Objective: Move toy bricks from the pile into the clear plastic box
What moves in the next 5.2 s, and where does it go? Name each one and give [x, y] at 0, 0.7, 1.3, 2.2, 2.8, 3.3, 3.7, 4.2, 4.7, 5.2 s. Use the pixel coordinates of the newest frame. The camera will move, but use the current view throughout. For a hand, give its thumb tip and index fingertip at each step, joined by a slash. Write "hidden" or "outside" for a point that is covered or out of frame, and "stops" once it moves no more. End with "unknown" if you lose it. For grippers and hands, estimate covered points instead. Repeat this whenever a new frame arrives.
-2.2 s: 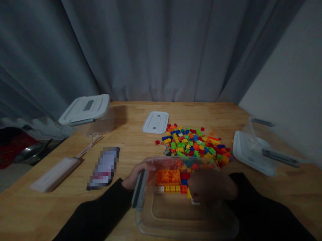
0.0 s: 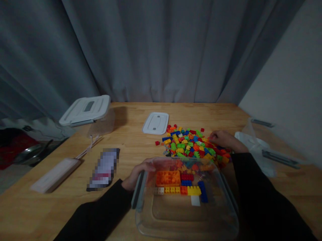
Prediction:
small orange brick: hidden hidden [214, 135] [203, 140] [194, 158] [191, 172] [185, 196] [181, 207] [186, 208] hidden
right hand: [211, 141]/[212, 142] [212, 142]/[212, 141] [213, 138]/[213, 138] [207, 142]/[205, 139] [200, 160]/[196, 157] [198, 170]/[195, 174] [196, 175]/[195, 179] [189, 216]/[179, 211] [192, 212]/[183, 215] [197, 179]/[195, 181]

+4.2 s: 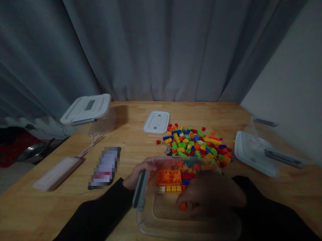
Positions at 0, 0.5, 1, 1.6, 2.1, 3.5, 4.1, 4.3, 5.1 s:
small orange brick: [183, 206] [187, 207] hidden hidden hidden hidden [199, 178] stops
right hand: [191, 216]/[180, 210] [193, 211]/[184, 214] [199, 179]/[196, 180] [200, 178]/[197, 182] [200, 179]/[198, 182] [202, 181]/[198, 185] [211, 128]/[208, 131] [211, 126]/[208, 129] [210, 138]/[207, 139]

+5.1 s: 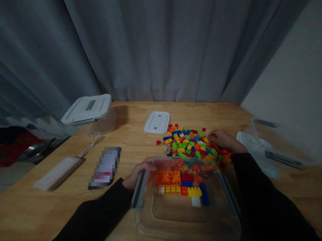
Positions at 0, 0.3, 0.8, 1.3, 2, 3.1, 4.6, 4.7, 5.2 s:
small yellow brick: hidden hidden hidden hidden [203, 136] [203, 139] [193, 184] stops
right hand: [210, 139]/[207, 139] [210, 140]/[208, 140] [210, 139]/[208, 140] [211, 138]/[208, 139] [207, 138]/[206, 136] [208, 141]/[203, 138] [197, 179]/[191, 183] stops

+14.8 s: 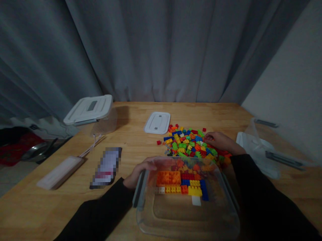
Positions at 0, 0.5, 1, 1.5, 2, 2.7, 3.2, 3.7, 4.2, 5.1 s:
red brick: [208, 138] [208, 138] [207, 137] [198, 146] [192, 173] [191, 199] [194, 202] [194, 204] [195, 204] [198, 206]
right hand: [205, 141]/[205, 142] [206, 141]/[207, 141] [208, 137]/[209, 136] [205, 147]/[201, 143] [200, 177]/[195, 170] [196, 202]/[197, 200] [200, 204]/[198, 201] [201, 206]/[199, 202] [202, 208]/[200, 204] [205, 199]/[203, 198]

